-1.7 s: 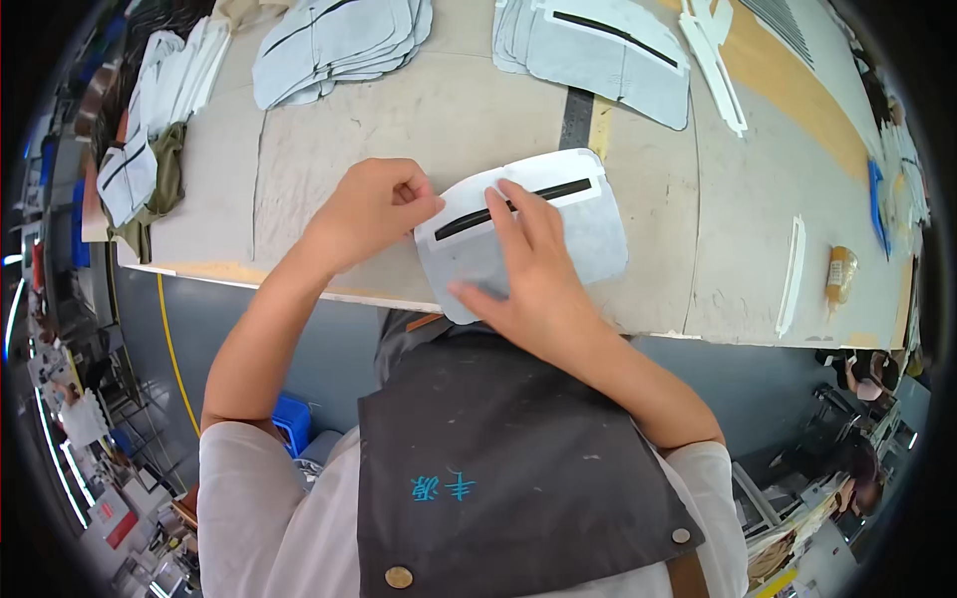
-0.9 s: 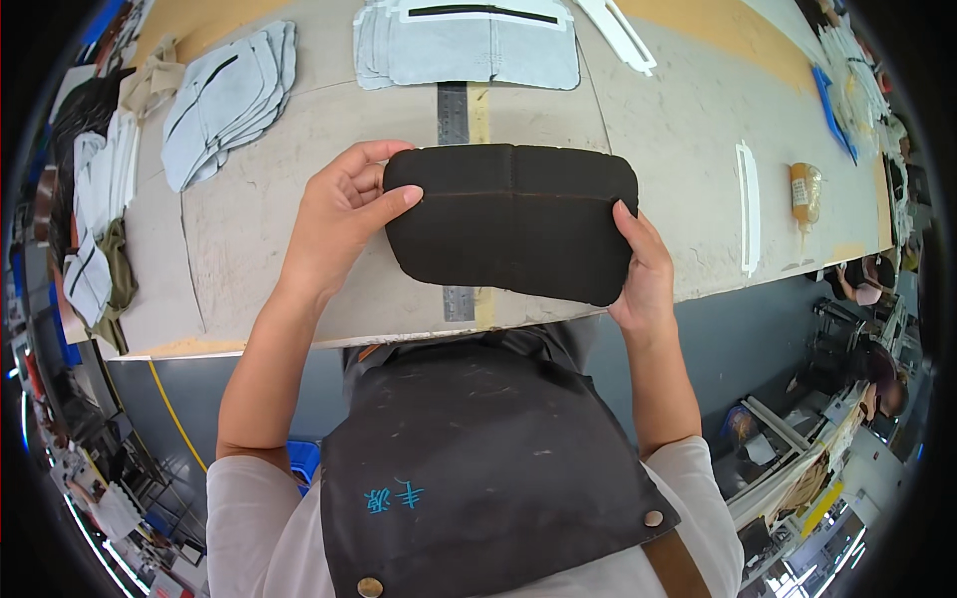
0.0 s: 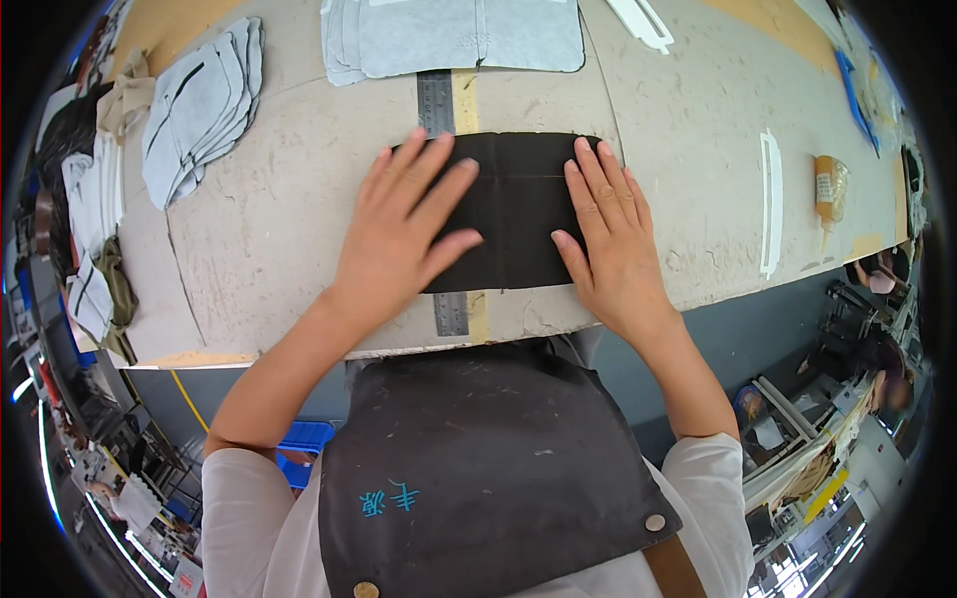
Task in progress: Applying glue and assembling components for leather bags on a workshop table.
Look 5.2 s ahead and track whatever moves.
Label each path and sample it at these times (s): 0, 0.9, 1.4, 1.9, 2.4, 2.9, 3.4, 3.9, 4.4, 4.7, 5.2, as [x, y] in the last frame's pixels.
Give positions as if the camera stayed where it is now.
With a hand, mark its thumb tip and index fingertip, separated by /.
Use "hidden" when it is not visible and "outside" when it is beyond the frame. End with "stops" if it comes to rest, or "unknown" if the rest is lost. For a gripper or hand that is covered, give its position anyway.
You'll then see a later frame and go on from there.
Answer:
gray-backed black leather panel with white frame: [505, 212] [490, 189] [507, 213] [509, 221] [513, 224] [511, 225] stops
left hand: [466, 246]/[481, 179] [334, 117]/[331, 91] [377, 162]/[410, 154] [385, 168]/[417, 162] [471, 224]/[476, 197] [491, 209]/[490, 190] [485, 203]/[491, 183] [491, 203]/[497, 191] [481, 214]/[498, 200] [470, 220]/[494, 201] [418, 226]/[438, 201]
right hand: [557, 232]/[568, 166] [590, 172]/[550, 150] [628, 185]/[588, 171] [620, 190]/[580, 176] [558, 232]/[547, 195] [541, 216]/[538, 193] [534, 203]/[536, 193] [546, 250]/[529, 211] [542, 255]/[529, 213] [555, 260]/[538, 216] [558, 261]/[540, 215]

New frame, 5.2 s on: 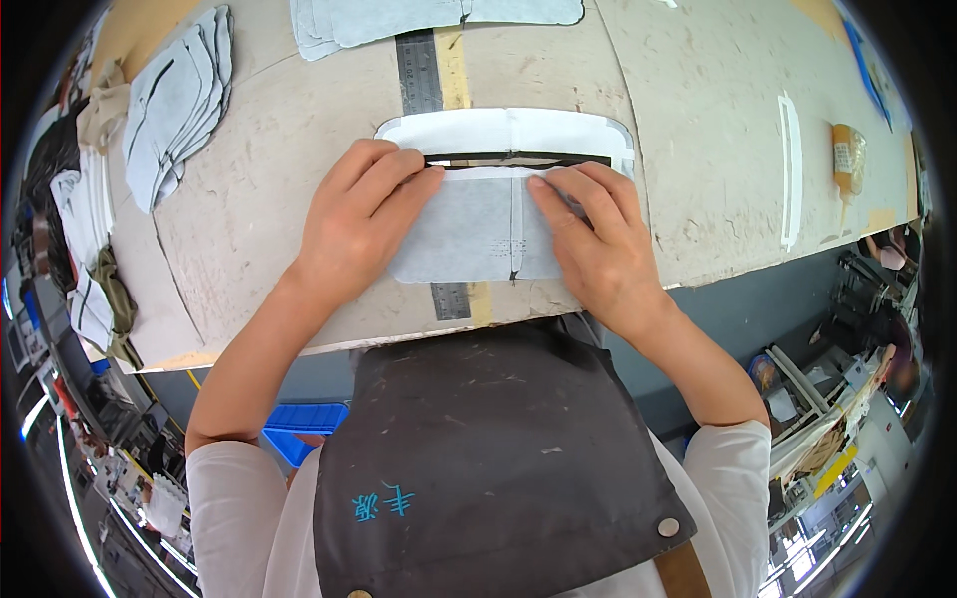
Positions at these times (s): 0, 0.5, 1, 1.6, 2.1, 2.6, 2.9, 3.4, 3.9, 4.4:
gray-backed black leather panel with white frame: [505, 196] [508, 195] [506, 194] [511, 192] [525, 171] outside stops
gray-backed leather panel with slit: [166, 112] [166, 112] [166, 112] [166, 112] [166, 112] [166, 112] [164, 114] [193, 103] [448, 181] [465, 206]
left hand: [412, 203]/[431, 175] [421, 231]/[452, 191] [443, 236]/[474, 189] [412, 192]/[423, 145] [401, 124]/[400, 108] [222, 93]/[213, 91] [216, 85]/[212, 84] [248, 124]/[242, 124] [357, 166]/[348, 130] [325, 153]/[332, 198]
right hand: [566, 232]/[544, 183] [583, 240]/[550, 192] [547, 246]/[527, 185] [584, 206]/[573, 157] [615, 143]/[619, 100] outside [496, 29]/[481, 14] [479, 82]/[445, 78] [554, 135]/[513, 132] [602, 124]/[607, 175]

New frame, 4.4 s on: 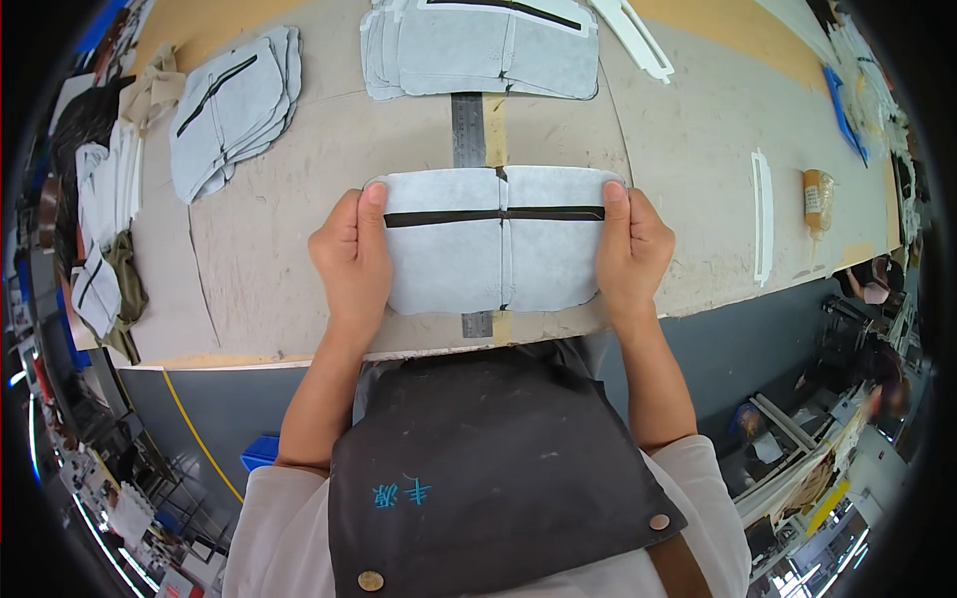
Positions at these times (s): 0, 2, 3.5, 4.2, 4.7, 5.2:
gray-backed leather panel with slit: [501, 241] [480, 247] [492, 255] stops
white slotted reinforcement strip: [763, 218] [763, 218] [763, 218] [748, 198] [760, 234] [574, 204]
left hand: [377, 185]/[374, 227] [435, 298]/[423, 210] [609, 242]/[636, 204] [731, 280]/[739, 266] [732, 216]/[730, 205] [449, 188]/[440, 195]

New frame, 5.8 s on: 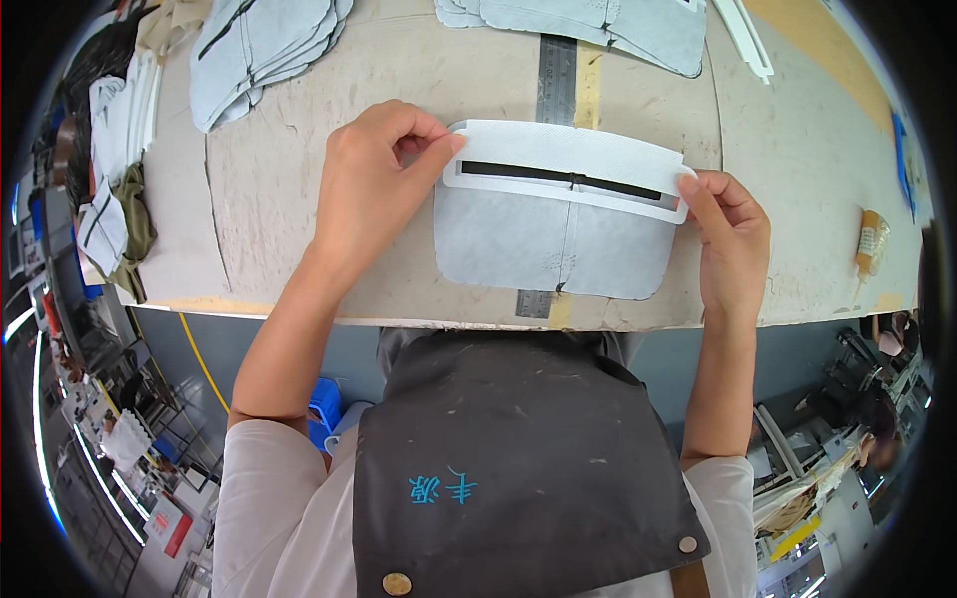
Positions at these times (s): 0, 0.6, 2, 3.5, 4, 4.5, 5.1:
left hand: [452, 142]/[435, 145] [460, 147]/[440, 148] [464, 149]/[453, 148] [449, 152]/[438, 145] [448, 152]/[437, 145] [450, 151]/[437, 147] [440, 196]/[453, 173]
right hand: [680, 178]/[679, 184] [681, 177]/[681, 189] [692, 179]/[688, 186] [671, 183]/[681, 188] [670, 189]/[677, 190] [675, 224]/[670, 195] [675, 247]/[673, 198]

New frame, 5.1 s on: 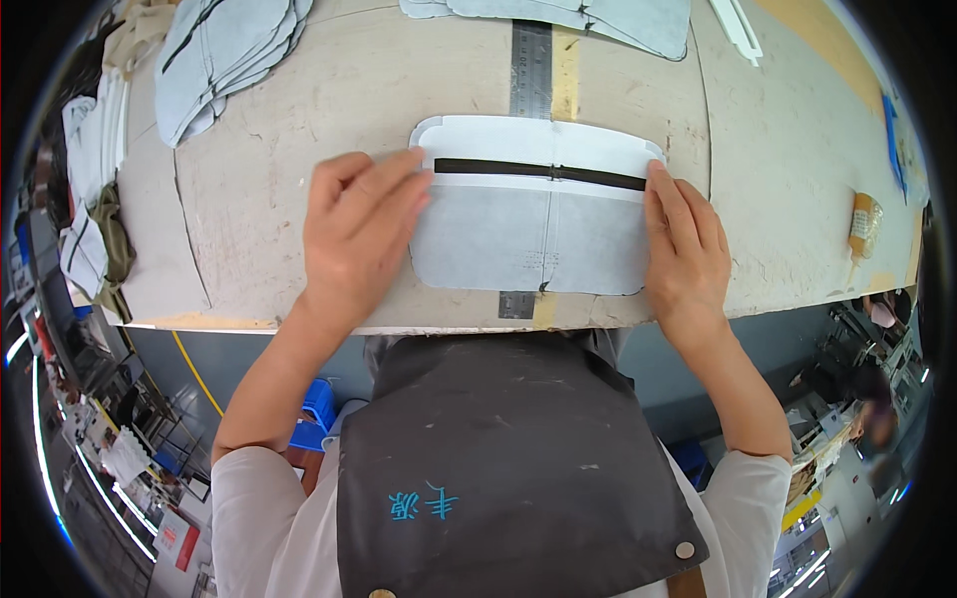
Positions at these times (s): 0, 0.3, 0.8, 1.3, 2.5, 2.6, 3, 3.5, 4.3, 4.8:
left hand: [409, 196]/[420, 171] [412, 214]/[425, 183] [409, 216]/[428, 183] [402, 222]/[427, 187] [493, 263]/[536, 229] [550, 270]/[594, 239] [575, 269]/[618, 232] [579, 269]/[614, 231] [560, 234]/[585, 205] [457, 194]/[468, 174]

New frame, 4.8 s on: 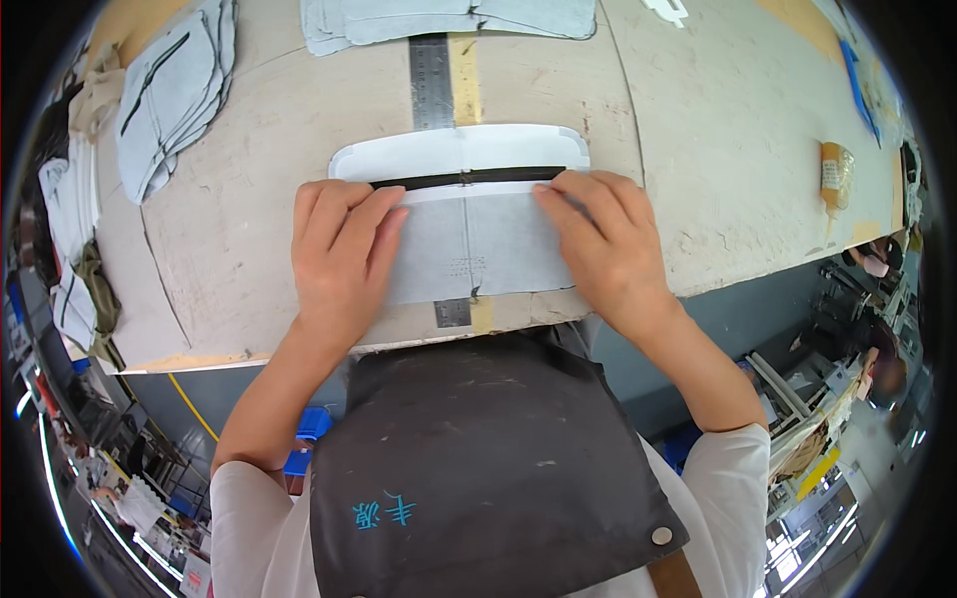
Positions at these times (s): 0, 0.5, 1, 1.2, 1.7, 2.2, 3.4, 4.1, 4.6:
left hand: [393, 214]/[396, 194] [373, 221]/[375, 207] [377, 240]/[390, 204] [440, 258]/[465, 215] [368, 252]/[381, 214] [432, 225]/[452, 191] [430, 212]/[441, 191] [407, 255]/[436, 213] [435, 269]/[470, 212]
right hand: [571, 230]/[550, 192] [527, 240]/[493, 206] [523, 243]/[489, 200] [524, 246]/[493, 197] [581, 243]/[557, 204] [516, 247]/[482, 216] [499, 253]/[476, 217] [535, 252]/[505, 209] [549, 256]/[519, 208]

